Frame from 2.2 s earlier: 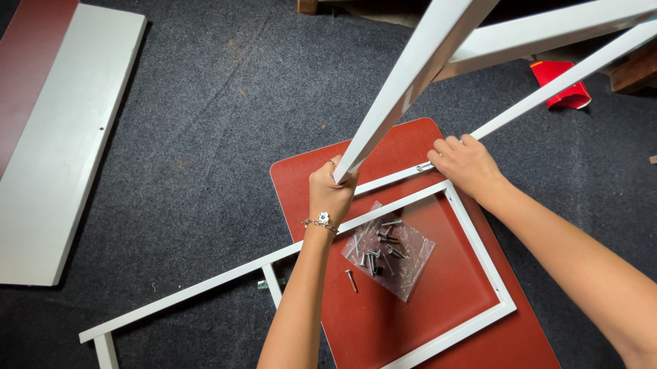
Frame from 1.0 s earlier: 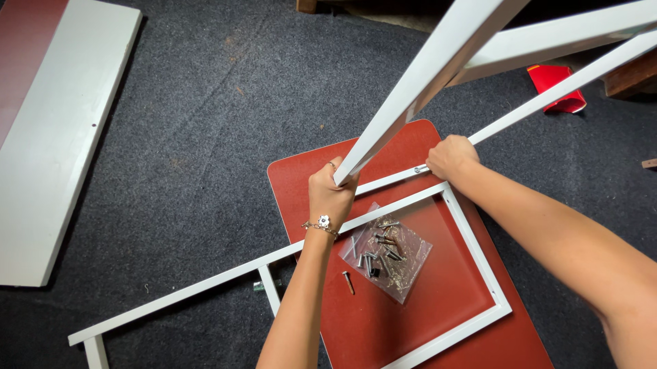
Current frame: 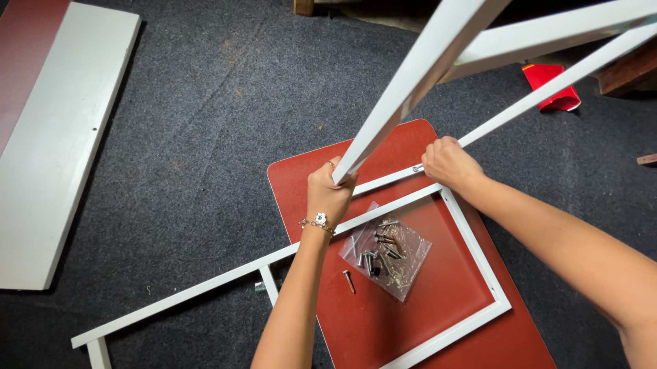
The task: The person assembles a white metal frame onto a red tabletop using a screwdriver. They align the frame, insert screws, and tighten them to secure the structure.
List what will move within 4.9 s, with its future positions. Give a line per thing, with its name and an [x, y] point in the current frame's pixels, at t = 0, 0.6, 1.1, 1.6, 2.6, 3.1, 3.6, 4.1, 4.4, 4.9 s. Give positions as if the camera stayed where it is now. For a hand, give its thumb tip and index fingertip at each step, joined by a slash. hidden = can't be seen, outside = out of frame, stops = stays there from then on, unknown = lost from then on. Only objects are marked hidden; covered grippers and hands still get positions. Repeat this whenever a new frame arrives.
yellow-handled screwdriver: [422, 167] [422, 167] [420, 166] [417, 170] [345, 194] [338, 206] [350, 203] [362, 199] [350, 192] [343, 192]
left hand: [355, 171]/[349, 178] [358, 168]/[344, 181] [356, 170]/[343, 181] [357, 171]/[344, 183] [315, 211]/[314, 191] [371, 178]/[358, 170] [386, 160]/[374, 171] [304, 246]/[281, 208] [299, 240]/[278, 216] [300, 242]/[280, 216]
right hand: [442, 158]/[445, 156] [438, 164]/[444, 164] [437, 160]/[439, 161] [434, 167]/[436, 164] [363, 194]/[363, 194] [349, 177]/[342, 165] [329, 192]/[327, 168] [374, 201]/[378, 199] [367, 189]/[370, 192] [359, 185]/[365, 187]

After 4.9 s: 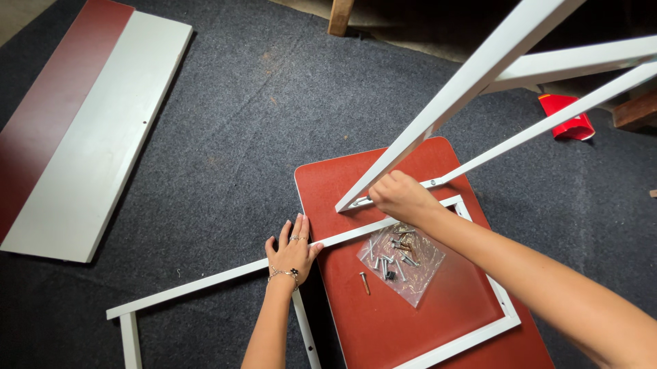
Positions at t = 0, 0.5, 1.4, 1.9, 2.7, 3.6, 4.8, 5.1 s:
yellow-handled screwdriver: [369, 199] [365, 201] [361, 202] [524, 168] [561, 134] [380, 202] [352, 200] [357, 201]
white metal leg frame: [575, 64] [575, 64] [575, 64] [575, 64] [546, 71] [562, 62] [564, 55] [564, 55]
left hand: [321, 244]/[304, 219] [321, 244]/[304, 218] [323, 244]/[306, 219] [376, 198]/[347, 151] [380, 158]/[383, 146] [383, 156]/[387, 147] [329, 236]/[304, 211] [329, 237]/[304, 211]
right hand: [384, 193]/[390, 195] [383, 196]/[385, 193] [366, 200]/[361, 195] [491, 162]/[527, 156] [532, 127]/[549, 128] [383, 207]/[388, 204] [355, 199]/[346, 191] [368, 193]/[357, 190]

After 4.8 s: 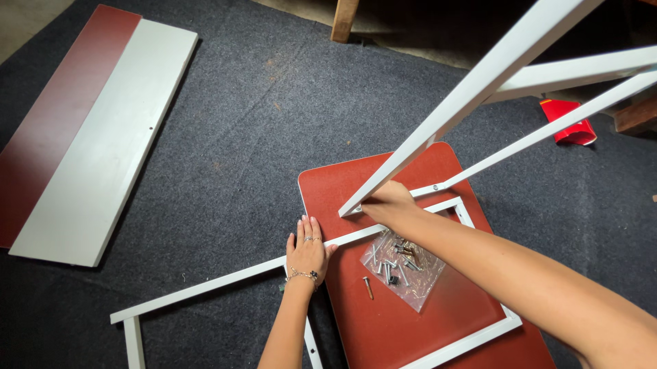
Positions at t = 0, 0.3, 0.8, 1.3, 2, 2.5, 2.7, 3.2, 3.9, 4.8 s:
yellow-handled screwdriver: [360, 208] [365, 208] [367, 204] [448, 182] [449, 184] [382, 202] [381, 202] [378, 202] [376, 191] [368, 195]
right hand: [362, 207]/[353, 199] [375, 201]/[364, 198] [374, 208]/[365, 199] [460, 193]/[461, 192] [466, 183]/[467, 185] [385, 206]/[394, 203] [385, 207]/[390, 203] [386, 204]/[391, 205] [372, 185]/[372, 174] [383, 169]/[372, 180]

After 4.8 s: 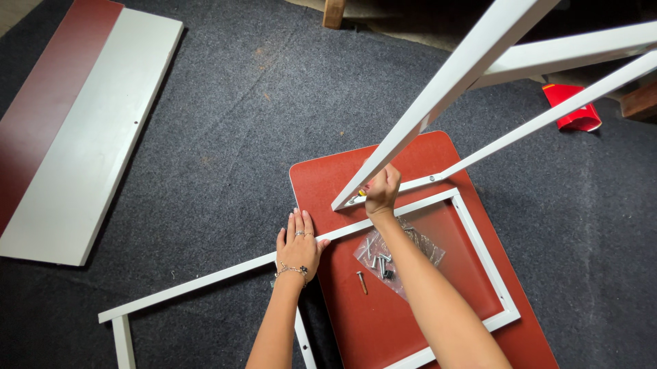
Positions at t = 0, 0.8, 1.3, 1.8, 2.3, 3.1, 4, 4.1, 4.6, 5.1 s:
yellow-handled screwdriver: [362, 192] [366, 196] [462, 228] [486, 199] [469, 181] [458, 131] hidden hidden hidden hidden
white metal leg frame: [565, 54] [565, 54] [565, 54] [582, 50] [550, 15] outside outside outside outside outside
red tabletop: [420, 290] [420, 290] [420, 290] [420, 290] [419, 271] [407, 247] [404, 286] [407, 286] [405, 251] [404, 227]
left hand: [328, 238]/[303, 212] [329, 238]/[305, 211] [330, 230]/[305, 201] [345, 201]/[347, 188] [327, 175]/[338, 177] [323, 141]/[320, 130] [344, 298]/[315, 246] [346, 298]/[318, 245] [340, 252]/[315, 204] [335, 223]/[313, 175]
right hand: [379, 163]/[367, 175] [380, 173]/[372, 175] [451, 214]/[457, 206] [479, 158]/[487, 145] [470, 138]/[474, 133] [448, 122]/[464, 103] [472, 292]/[498, 265] [473, 292]/[496, 266] [465, 257]/[484, 234] [461, 230]/[481, 206]

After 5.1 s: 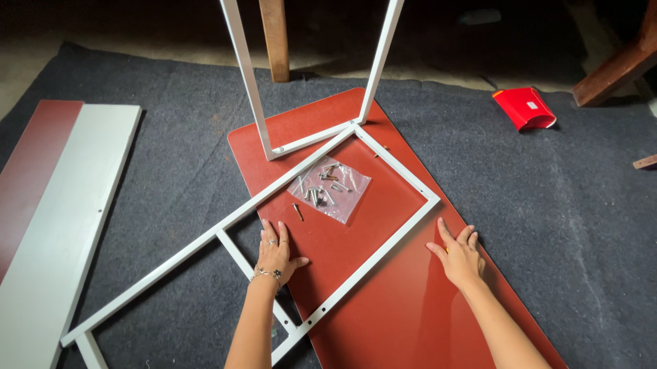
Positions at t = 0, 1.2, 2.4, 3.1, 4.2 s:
white metal leg frame: [311, 21] outside outside outside outside
red tabletop: [380, 253] [395, 247] [360, 242] stops
left hand: [308, 262]/[280, 222] [263, 77]/[254, 76] [146, 119]/[135, 124] [276, 259]/[264, 244] [282, 293]/[279, 256]
right hand: [429, 244]/[442, 218] [459, 324]/[476, 308] [439, 248]/[445, 226] [451, 319]/[478, 299] [460, 302]/[498, 287]

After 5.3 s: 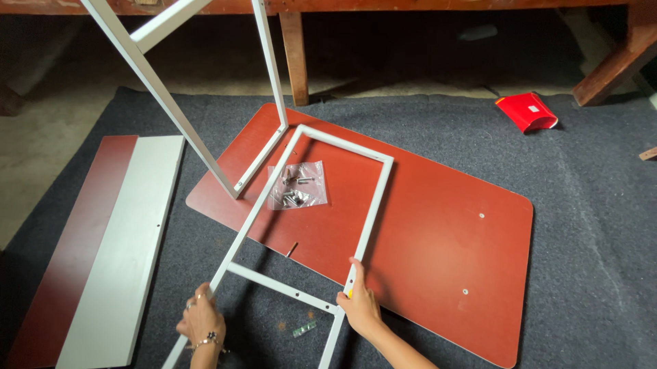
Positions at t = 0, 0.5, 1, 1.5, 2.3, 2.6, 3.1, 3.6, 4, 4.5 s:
yellow-handled screwdriver: [350, 295] [384, 318] [402, 309] [406, 299] [475, 305] [482, 291] [488, 291] [515, 250] hidden hidden
white metal leg frame: [282, 288] [308, 262] [355, 243] [374, 235] [371, 234] [377, 235] [395, 227] [413, 194] [468, 100] [597, 27]
left hand: [210, 302]/[206, 286] [234, 255]/[233, 241] [274, 249]/[264, 225] [247, 285]/[258, 293] [243, 276]/[254, 285] [241, 267]/[249, 277] [221, 244]/[247, 254] [222, 207]/[241, 195] [254, 175]/[273, 162] [323, 172]/[325, 148]
right hand: [341, 294]/[355, 259] [370, 272]/[373, 273] [412, 263]/[414, 265] [422, 256]/[427, 260] [427, 281]/[423, 268] [436, 274]/[433, 266] [413, 282]/[426, 268] [436, 224]/[452, 222] [480, 142]/[495, 156] [623, 83]/[598, 114]

